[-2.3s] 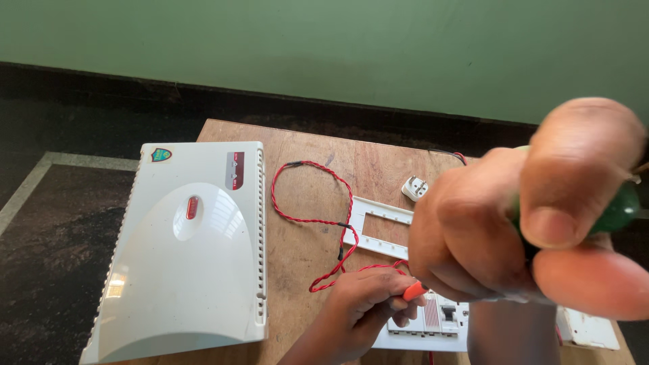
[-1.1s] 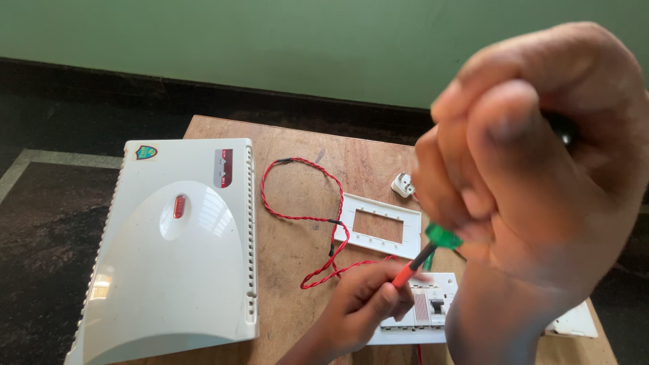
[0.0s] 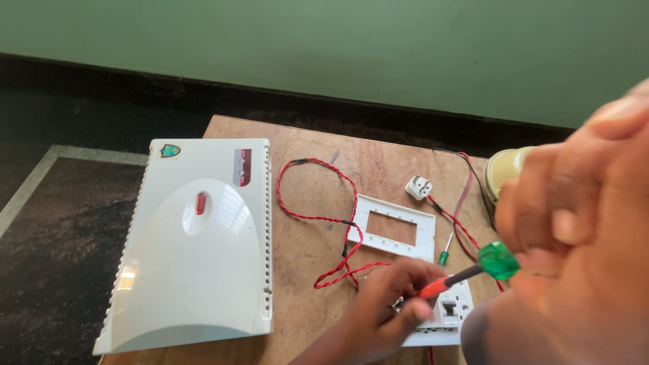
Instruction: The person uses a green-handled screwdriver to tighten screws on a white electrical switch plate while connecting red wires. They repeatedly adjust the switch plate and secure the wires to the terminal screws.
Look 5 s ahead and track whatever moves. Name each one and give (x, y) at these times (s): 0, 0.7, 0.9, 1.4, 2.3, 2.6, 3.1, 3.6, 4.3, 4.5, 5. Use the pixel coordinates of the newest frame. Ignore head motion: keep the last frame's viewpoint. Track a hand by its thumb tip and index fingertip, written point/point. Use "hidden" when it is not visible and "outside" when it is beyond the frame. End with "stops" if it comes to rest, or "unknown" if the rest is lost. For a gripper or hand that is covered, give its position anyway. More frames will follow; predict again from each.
large green-handled screwdriver: (496, 261) (499, 295) (501, 277) outside (525, 304) (517, 271) (532, 296) (495, 258) (503, 290) (498, 294) (511, 314)
left hand: (430, 311)/(439, 288) (439, 295)/(466, 320) (443, 288)/(468, 298) (442, 307)/(453, 344) (476, 296)/(454, 341) (490, 290)/(482, 288) (477, 297)/(480, 328) (475, 284)/(477, 289) (460, 280)/(481, 312) (486, 297)/(484, 323) (477, 310)/(451, 350)
right hand: (633, 152)/(573, 184) outside outside/(578, 175) outside outside outside/(641, 182) outside outside/(589, 161) (603, 151)/(585, 172) (636, 165)/(601, 193) unknown

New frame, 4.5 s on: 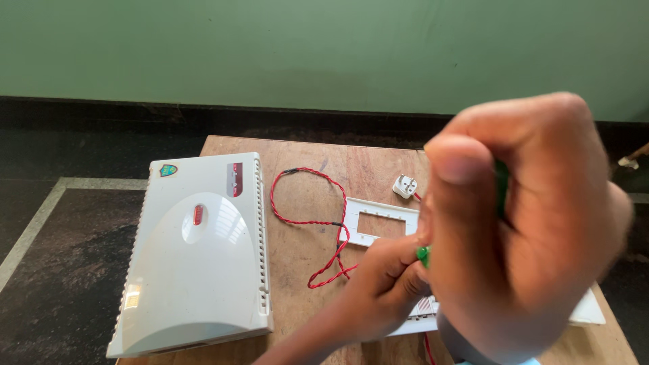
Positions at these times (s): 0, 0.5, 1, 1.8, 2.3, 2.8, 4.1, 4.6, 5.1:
large green-handled screwdriver: (424, 254) (426, 266) (432, 240) (434, 239) (420, 230) (443, 232) (462, 238) (460, 233) (539, 215)
white switch and socket box: (416, 307) (416, 307) (416, 307) (416, 307) (416, 307) (416, 307) (426, 323) (398, 322) (396, 307)
left hand: (431, 263)/(440, 290) (424, 275)/(414, 316) (424, 254)/(442, 278) (433, 255)/(441, 252) (399, 235)/(409, 272) (449, 279)/(425, 266) (438, 306)/(430, 286) outside/(343, 290) (359, 348)/(357, 273)
right hand: (455, 136)/(462, 160) (574, 140)/(497, 147) (515, 96)/(470, 134) (487, 141)/(493, 155) (494, 198)/(449, 174) (458, 198)/(492, 129) (446, 170)/(486, 113) (488, 177)/(522, 142) outside/(641, 117)

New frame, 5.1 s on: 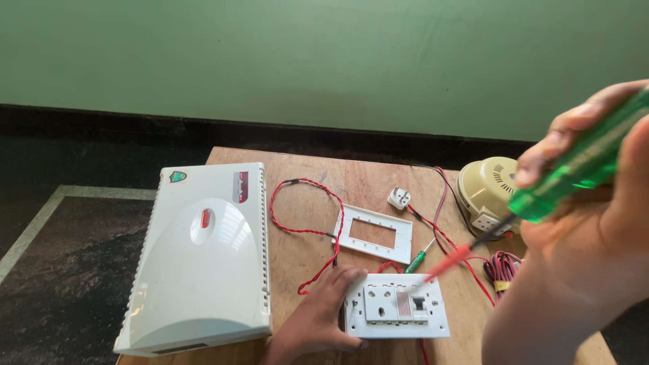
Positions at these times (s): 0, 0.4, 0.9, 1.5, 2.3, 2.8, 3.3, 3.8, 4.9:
large green-handled screwdriver: (527, 205) (479, 195) (402, 212) (397, 218) (427, 222) (424, 249) (447, 221) (447, 225) (444, 232)
left hand: (360, 346)/(359, 274) (368, 339)/(366, 269) (374, 342)/(367, 283) (379, 346)/(370, 283) (383, 283)/(394, 266) (384, 289)/(392, 275) (401, 266)/(401, 243) (417, 261)/(425, 258) (417, 258)/(435, 274)
right hand: (617, 150)/(607, 124) (587, 112)/(542, 114) (471, 122)/(452, 120) (447, 133)/(430, 151) (481, 179)/(452, 128) (486, 234)/(457, 183) (481, 191)/(491, 148) (476, 193)/(487, 121) (501, 196)/(471, 128)

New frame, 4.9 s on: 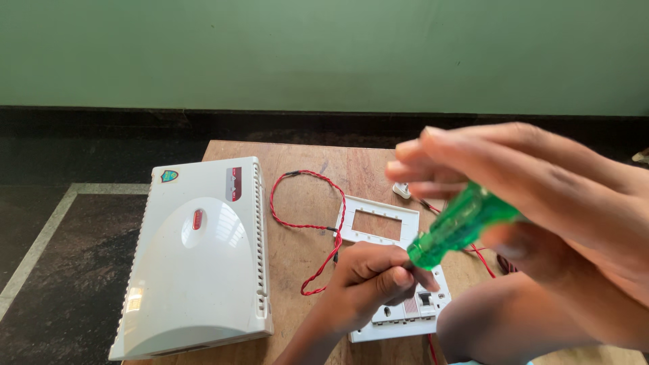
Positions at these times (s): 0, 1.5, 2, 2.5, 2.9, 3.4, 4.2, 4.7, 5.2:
large green-handled screwdriver: (426, 251) (437, 248) (426, 241) (407, 246) (409, 225) (422, 226) (432, 249) (431, 249) (367, 205)
left hand: (405, 273)/(427, 287) (417, 286)/(398, 263) (388, 289)/(382, 279) (375, 297)/(381, 275) (384, 285)/(372, 272) (378, 294)/(384, 277) (423, 288)/(383, 277) (393, 275)/(418, 293) (356, 280)/(381, 311)
right hand: (477, 226)/(440, 144) (429, 222)/(476, 184) (417, 234)/(416, 154) (419, 237)/(418, 147) (398, 204)/(437, 139) (435, 212)/(409, 128) (426, 214)/(465, 151) (387, 235)/(407, 168) (299, 187)/(318, 171)

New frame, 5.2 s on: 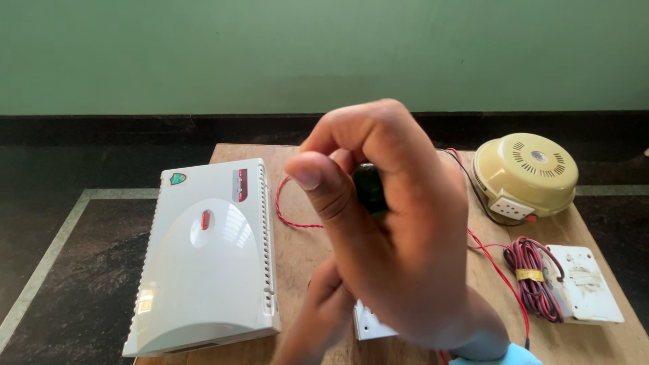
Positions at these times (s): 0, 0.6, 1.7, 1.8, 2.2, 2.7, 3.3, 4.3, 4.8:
large green-handled screwdriver: (370, 198) hidden (408, 174) (401, 195) (373, 258) (399, 238) (403, 232) (429, 222) (414, 267)
left hand: (361, 273)/(387, 304) (399, 277)/(394, 320) (397, 264)/(409, 252) (401, 279)/(402, 271) (363, 258)/(353, 292) (400, 248)/(400, 275) (420, 241)/(423, 245) (458, 266)/(407, 257) (422, 332)/(384, 275)
right hand: (302, 176)/(321, 162) (403, 133)/(367, 153) (366, 139)/(396, 138) (356, 139)/(378, 139) (351, 186)/(334, 161) (453, 136)/(382, 111) (419, 88)/(429, 115) (540, 116)/(457, 68) (611, 300)/(525, 330)

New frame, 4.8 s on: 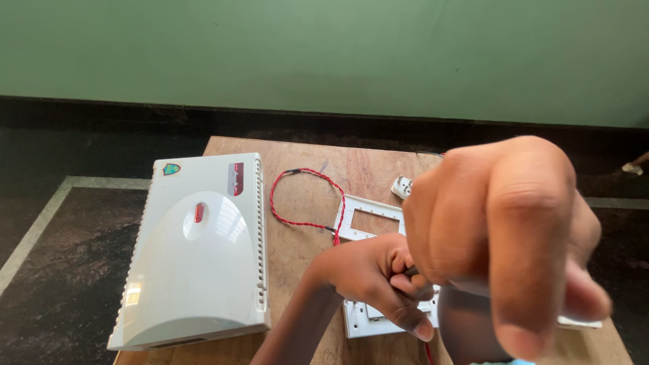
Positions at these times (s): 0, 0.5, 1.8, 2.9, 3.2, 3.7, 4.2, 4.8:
large green-handled screwdriver: (416, 270) (395, 247) (430, 252) (402, 241) (412, 244) (411, 251) (428, 252) (409, 236)
left hand: (418, 335)/(381, 276) (429, 273)/(414, 246) (408, 289)/(390, 264) (381, 283)/(379, 271) (381, 292)/(389, 267) (385, 292)/(383, 277) (402, 286)/(376, 287) (384, 287)/(382, 284)
right hand: (621, 307)/(533, 334) (388, 162)/(371, 188) (446, 246)/(477, 168) (398, 225)/(399, 115) (424, 236)/(434, 155) (453, 238)/(432, 170) (438, 237)/(476, 182) (456, 206)/(424, 168)

